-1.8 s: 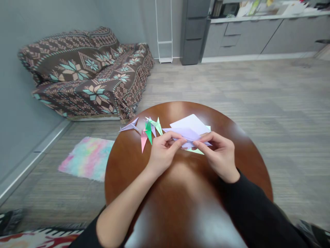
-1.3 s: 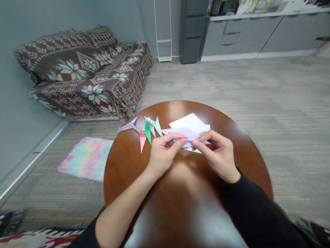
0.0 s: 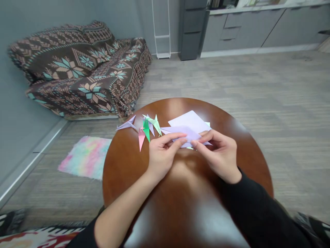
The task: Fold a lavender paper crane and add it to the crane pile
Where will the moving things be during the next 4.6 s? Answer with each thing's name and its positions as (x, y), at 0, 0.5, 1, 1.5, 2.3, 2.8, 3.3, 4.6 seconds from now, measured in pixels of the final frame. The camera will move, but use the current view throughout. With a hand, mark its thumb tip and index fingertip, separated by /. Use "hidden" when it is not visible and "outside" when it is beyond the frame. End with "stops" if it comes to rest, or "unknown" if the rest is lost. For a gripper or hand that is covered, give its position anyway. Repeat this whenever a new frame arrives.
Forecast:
left hand: (186, 139)/(186, 136) (185, 139)/(185, 136) (184, 138)/(183, 133) (182, 136)/(180, 132) (182, 135)/(175, 133) (186, 138)/(182, 137) (183, 136)/(179, 136) (185, 138)/(181, 134)
right hand: (192, 143)/(199, 147) (192, 143)/(198, 148) (192, 141)/(200, 141) (194, 137)/(198, 136) (202, 132)/(205, 132) (194, 136)/(195, 141) (206, 130)/(199, 140) (197, 135)/(199, 143)

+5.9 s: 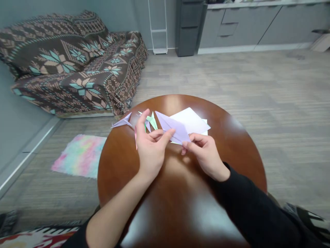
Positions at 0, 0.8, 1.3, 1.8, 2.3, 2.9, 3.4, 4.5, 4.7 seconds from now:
partly folded lavender paper crane: (175, 130) (175, 127) (176, 126) (175, 125) (174, 127) (170, 130) (183, 138) (189, 140) (190, 142)
left hand: (176, 132)/(153, 113) (183, 137)/(182, 135) (182, 136)/(176, 142) (184, 136)/(177, 141) (181, 136)/(175, 145) (167, 126)/(167, 132) (184, 135)/(183, 141) (190, 145)/(183, 148) (191, 146)/(182, 149)
right hand: (183, 142)/(186, 150) (181, 144)/(183, 148) (177, 150)/(183, 152) (178, 146)/(182, 151) (176, 145)/(179, 151) (172, 152)/(178, 159) (182, 140)/(188, 147) (185, 140)/(187, 137) (188, 136)/(189, 137)

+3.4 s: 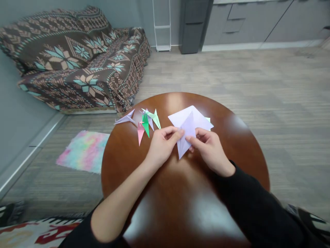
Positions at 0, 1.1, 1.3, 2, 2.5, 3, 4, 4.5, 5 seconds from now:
partly folded lavender paper crane: (186, 135) (193, 137) (194, 139) (192, 139) (193, 139) (193, 142) (191, 143) (190, 141) (192, 139)
left hand: (187, 132)/(187, 138) (194, 142)/(186, 145) (195, 143)/(186, 146) (194, 143)/(184, 147) (194, 142)/(184, 146) (195, 144)/(185, 148) (191, 142)/(186, 144) (190, 140)/(183, 144) (189, 143)/(183, 148)
right hand: (185, 137)/(191, 144) (189, 137)/(190, 134) (191, 133)/(193, 134) (191, 133)/(193, 132) (189, 134)/(191, 133) (199, 125)/(201, 128) (190, 133)/(191, 135) (189, 136)/(189, 134) (192, 133)/(193, 132)

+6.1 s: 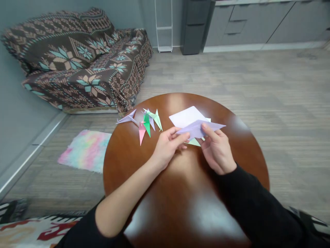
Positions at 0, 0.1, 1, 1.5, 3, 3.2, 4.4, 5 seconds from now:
partly folded lavender paper crane: (197, 130) (192, 129) (184, 147) (183, 149) (190, 127) (183, 127) (188, 131) (188, 131)
left hand: (186, 129)/(185, 131) (188, 132)/(182, 131) (189, 135)/(182, 133) (183, 133)/(179, 134) (184, 128)/(183, 127) (185, 130)/(183, 129) (188, 137)/(185, 131) (187, 132)/(184, 134)
right hand: (201, 124)/(203, 123) (199, 126)/(200, 125) (183, 138)/(184, 142) (179, 143)/(182, 146) (194, 130)/(199, 132) (190, 132)/(194, 134) (188, 139)/(189, 132) (193, 133)/(195, 133)

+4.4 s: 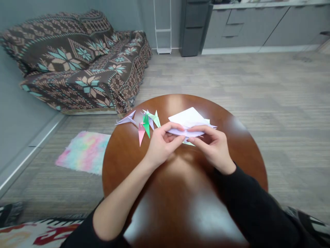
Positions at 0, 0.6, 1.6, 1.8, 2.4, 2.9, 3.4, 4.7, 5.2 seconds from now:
left hand: (188, 137)/(184, 132) (187, 133)/(183, 135) (188, 135)/(181, 134) (186, 133)/(182, 127) (186, 134)/(183, 126) (182, 135)/(181, 129) (186, 135)/(181, 133) (183, 131)/(177, 136) (178, 125)/(171, 132)
right hand: (188, 139)/(188, 133) (192, 134)/(195, 134) (191, 133)/(196, 139) (192, 133)/(194, 134) (193, 132)/(196, 135) (208, 122)/(220, 118) (187, 139)/(189, 139) (187, 140)/(192, 139) (186, 141)/(191, 140)

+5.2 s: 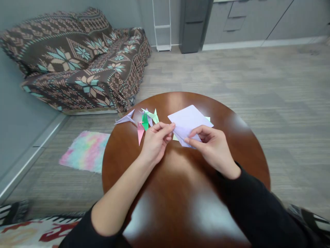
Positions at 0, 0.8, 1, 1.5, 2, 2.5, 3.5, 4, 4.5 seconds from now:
partly folded lavender paper crane: (186, 136) (188, 144) (188, 145) (188, 146) (185, 145) (182, 160) (180, 158) stops
left hand: (176, 124)/(169, 131) (185, 135)/(178, 139) (183, 133)/(176, 136) (177, 128)/(172, 134) (183, 131)/(180, 132) (191, 143)/(188, 145) (194, 147)/(189, 146) (192, 143)/(189, 145) (192, 143)/(188, 145)
right hand: (184, 140)/(190, 139) (183, 141)/(187, 136) (183, 141)/(187, 137) (183, 143)/(186, 140) (181, 142)/(187, 138) (188, 137)/(188, 141) (185, 141)/(188, 144) (184, 140)/(188, 142) (189, 134)/(189, 139)

